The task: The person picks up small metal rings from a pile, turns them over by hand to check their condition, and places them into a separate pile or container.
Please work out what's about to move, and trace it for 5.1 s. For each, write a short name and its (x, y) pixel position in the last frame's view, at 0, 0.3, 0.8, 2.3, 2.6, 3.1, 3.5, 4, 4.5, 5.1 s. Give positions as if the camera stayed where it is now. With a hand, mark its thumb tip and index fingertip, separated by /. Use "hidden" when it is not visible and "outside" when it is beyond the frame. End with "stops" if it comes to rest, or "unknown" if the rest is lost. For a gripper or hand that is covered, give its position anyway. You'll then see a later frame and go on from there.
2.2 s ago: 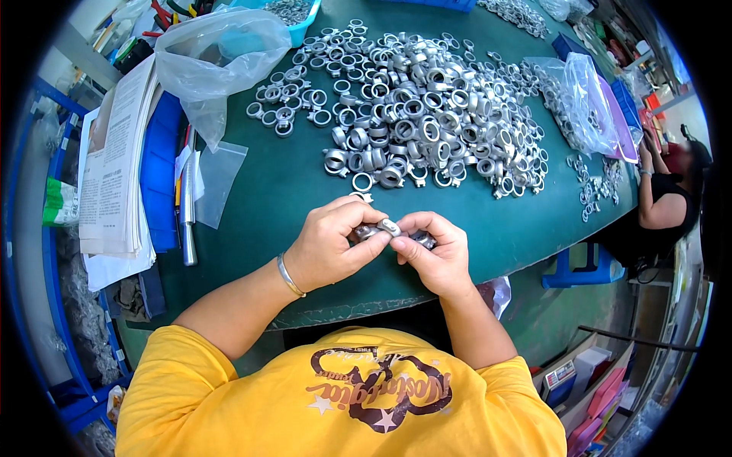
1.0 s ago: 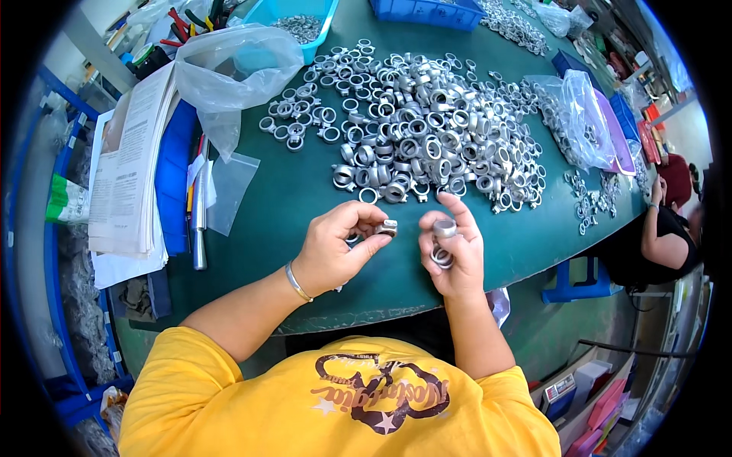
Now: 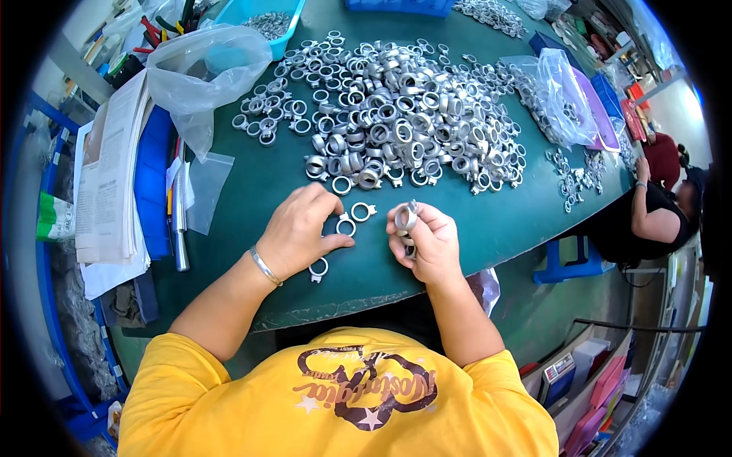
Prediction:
silver metal ring: (406, 217) (473, 299) hidden hidden hidden hidden hidden hidden hidden hidden
handful of silver rings: (408, 246) (492, 295) hidden hidden hidden hidden hidden hidden hidden hidden
silver metal ring: (345, 227) (343, 220) (359, 212) (408, 245) hidden hidden hidden hidden hidden hidden
silver metal ring: hidden hidden hidden (322, 245) (330, 243) (351, 254) (357, 252) (386, 237) (395, 244) hidden
silver metal ring: (318, 267) (318, 267) (318, 267) (318, 267) (318, 267) (321, 258) (324, 249) (347, 243) (359, 240) (393, 247)
left hand: (342, 235)/(337, 212) (350, 235)/(343, 208) (359, 229)/(355, 204) (316, 250)/(311, 225) (326, 270)/(315, 237) (338, 265)/(334, 250) (332, 258)/(325, 234) (340, 243)/(338, 230) (348, 249)/(341, 233) (362, 262)/(354, 254)
right hand: (405, 219)/(392, 217) (473, 298)/(472, 292) (409, 244)/(411, 237) (396, 239)/(378, 232) (329, 245)/(331, 233) (357, 251)/(359, 237) (360, 256)/(361, 240) (383, 236)/(374, 222) (362, 250)/(371, 232) (390, 251)/(385, 237)

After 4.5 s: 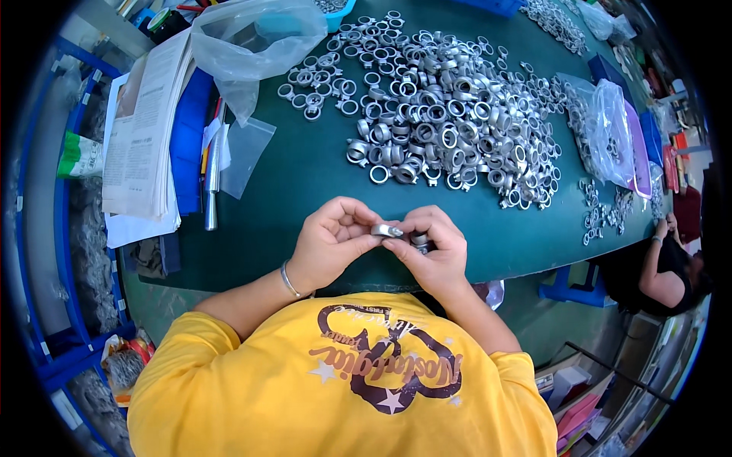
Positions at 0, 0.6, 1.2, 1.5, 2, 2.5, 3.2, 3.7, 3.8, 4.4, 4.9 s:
silver metal ring: (387, 231) (417, 243) hidden hidden hidden hidden hidden hidden hidden hidden hidden
cluster of silver rings: (316, 87) (316, 87) (315, 87) (314, 88) (348, 134) (353, 154) hidden hidden hidden hidden hidden
silver metal ring: hidden hidden hidden hidden hidden (458, 202) (463, 227) (469, 233) (470, 233) (482, 225) (493, 218)
silver metal ring: hidden hidden hidden hidden hidden hidden hidden hidden hidden (494, 181) (475, 204)
left hand: (375, 237)/(372, 222) (385, 252)/(380, 244) (363, 83)/(355, 71) (344, 75)/(336, 68) (391, 148)/(376, 133) (344, 87)/(339, 76) (403, 191)/(418, 178) (402, 190)/(415, 180) (403, 190)/(415, 181) (403, 191)/(413, 182) (423, 214)/(432, 186)
right hand: (388, 241)/(400, 226) (414, 247)/(412, 233) (504, 286)/(506, 284) (505, 220)/(507, 209) (446, 179)/(447, 168) (457, 211)/(486, 189) (466, 223)/(463, 211) (472, 230)/(470, 220) (472, 230)/(471, 221) (486, 177)/(495, 180) (466, 213)/(480, 202)

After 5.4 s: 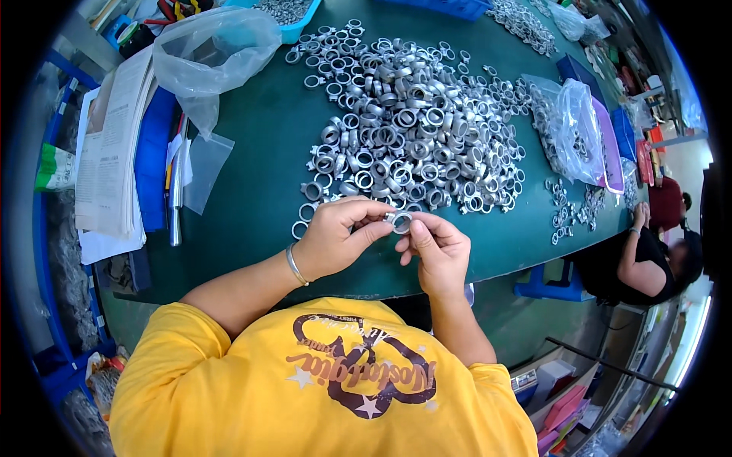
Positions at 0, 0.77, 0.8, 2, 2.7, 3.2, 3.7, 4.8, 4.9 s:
silver metal ring: (400, 223) (449, 250) (448, 248) (422, 259) hidden hidden hidden hidden hidden
silver metal ring: hidden (363, 216) (364, 217) (392, 240) (416, 248) (432, 253) (412, 260) hidden hidden
silver metal ring: hidden hidden hidden (430, 210) (426, 211) (411, 236) (396, 238) hidden hidden
left hand: (387, 227)/(390, 212) (362, 225)/(365, 207) (363, 225)/(366, 207) (393, 233)/(391, 226) (371, 218)/(373, 212) (374, 217)/(376, 209) (390, 255)/(386, 244) (376, 236)/(382, 226) (376, 241)/(383, 229)
right hand: (413, 225)/(406, 215) (450, 234)/(446, 227) (448, 224)/(448, 218) (387, 259)/(403, 243) (432, 211)/(436, 209) (414, 234)/(421, 229) (416, 229)/(408, 230) (434, 228)/(442, 225) (418, 214)/(426, 212)

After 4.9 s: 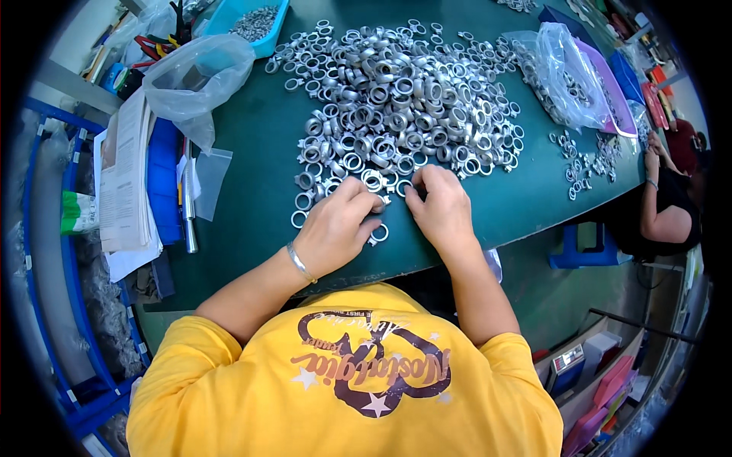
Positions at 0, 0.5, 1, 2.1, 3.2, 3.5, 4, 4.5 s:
silver metal ring: (405, 189) (402, 226) (402, 226) (479, 170) hidden hidden hidden hidden
silver metal ring: hidden hidden hidden hidden (394, 202) (400, 204) (391, 214) (423, 207)
left hand: (374, 221)/(378, 208) (395, 248)/(389, 226) (370, 212)/(367, 202) (365, 211)/(361, 206) (371, 204)/(370, 188) (385, 215)/(381, 198) (385, 223)/(383, 216) (340, 194)/(337, 184)
right hand: (415, 189)/(422, 184) (404, 222)/(402, 206) (403, 225)/(388, 225) (479, 165)/(474, 156) (396, 201)/(407, 179) (401, 206)/(413, 190) (408, 196)/(391, 197) (416, 206)/(411, 192)

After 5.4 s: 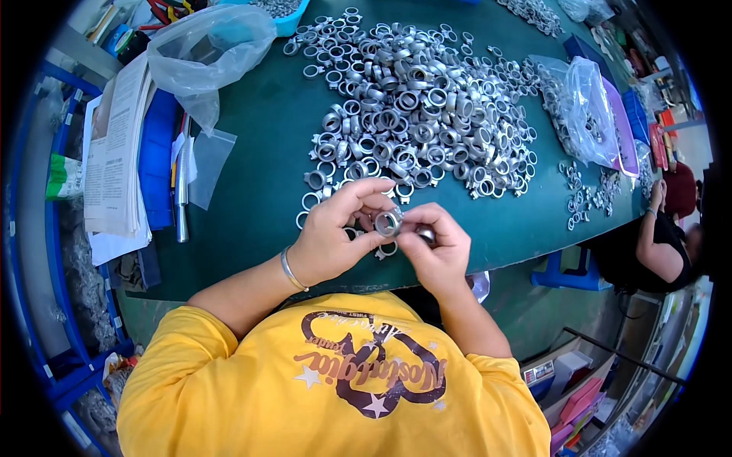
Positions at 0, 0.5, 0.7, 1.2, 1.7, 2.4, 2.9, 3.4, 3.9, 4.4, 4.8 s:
silver metal ring: (388, 223) (394, 226) (402, 224) (399, 235) (408, 235) (420, 236) (415, 239) hidden hidden hidden hidden
silver metal ring: hidden hidden hidden hidden hidden hidden hidden (365, 211) (374, 222) (379, 237) (438, 223)
left hand: (385, 239)/(389, 186) (382, 233)/(388, 214) (386, 240)/(389, 215) (391, 251)/(388, 240) (334, 191)/(333, 181) (379, 236)/(373, 225) (373, 237)/(377, 232) (332, 198)/(329, 192) (374, 238)/(365, 226) (374, 241)/(370, 234) (372, 240)/(377, 224)
right hand: (394, 233)/(405, 220) (394, 232)/(401, 218) (398, 227)/(394, 214) (406, 228)/(405, 212) (413, 213)/(410, 206) (396, 224)/(395, 221) (384, 247)/(383, 219) (372, 227)/(377, 217) (384, 229)/(386, 224) (386, 220)/(374, 231) (414, 227)/(413, 213)

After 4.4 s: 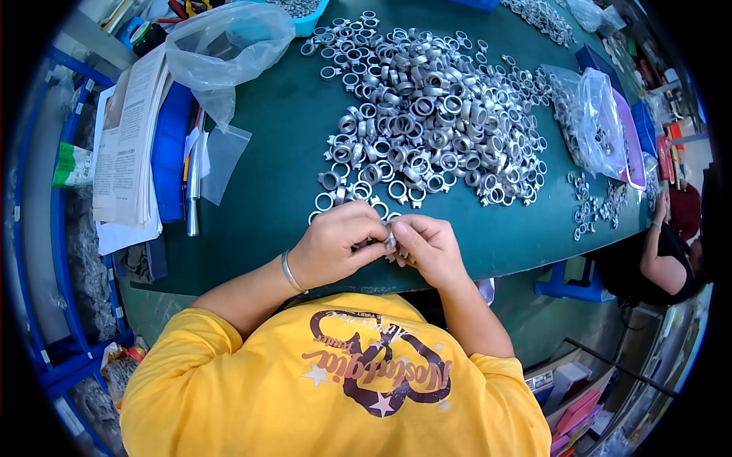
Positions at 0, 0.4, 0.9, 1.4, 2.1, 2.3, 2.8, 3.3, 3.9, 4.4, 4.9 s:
silver metal ring: (391, 240) (449, 229) hidden hidden hidden hidden hidden hidden hidden hidden hidden
silver metal ring: hidden (396, 222) (400, 226) (405, 239) (462, 273) hidden hidden hidden hidden hidden hidden
silver metal ring: hidden hidden hidden hidden hidden (441, 273) (430, 251) (428, 255) (608, 139) hidden hidden
left hand: (386, 243)/(382, 236) (383, 242)/(389, 227) (392, 239)/(387, 226) (392, 249)/(396, 242) (394, 246)/(401, 231) (430, 277)/(444, 264) (415, 251)/(421, 246) (414, 253)/(422, 247) (404, 237)/(408, 229) (380, 204)/(383, 199) (404, 181)/(410, 176)
right hand: (399, 224)/(386, 234) (426, 231)/(425, 217) (401, 241)/(404, 232) (395, 255)/(399, 224) (456, 284)/(457, 275) (431, 280)/(434, 267) (426, 261)/(434, 248) (430, 261)/(437, 246) (608, 146)/(607, 143) (467, 311)/(464, 308) (459, 209)/(465, 201)

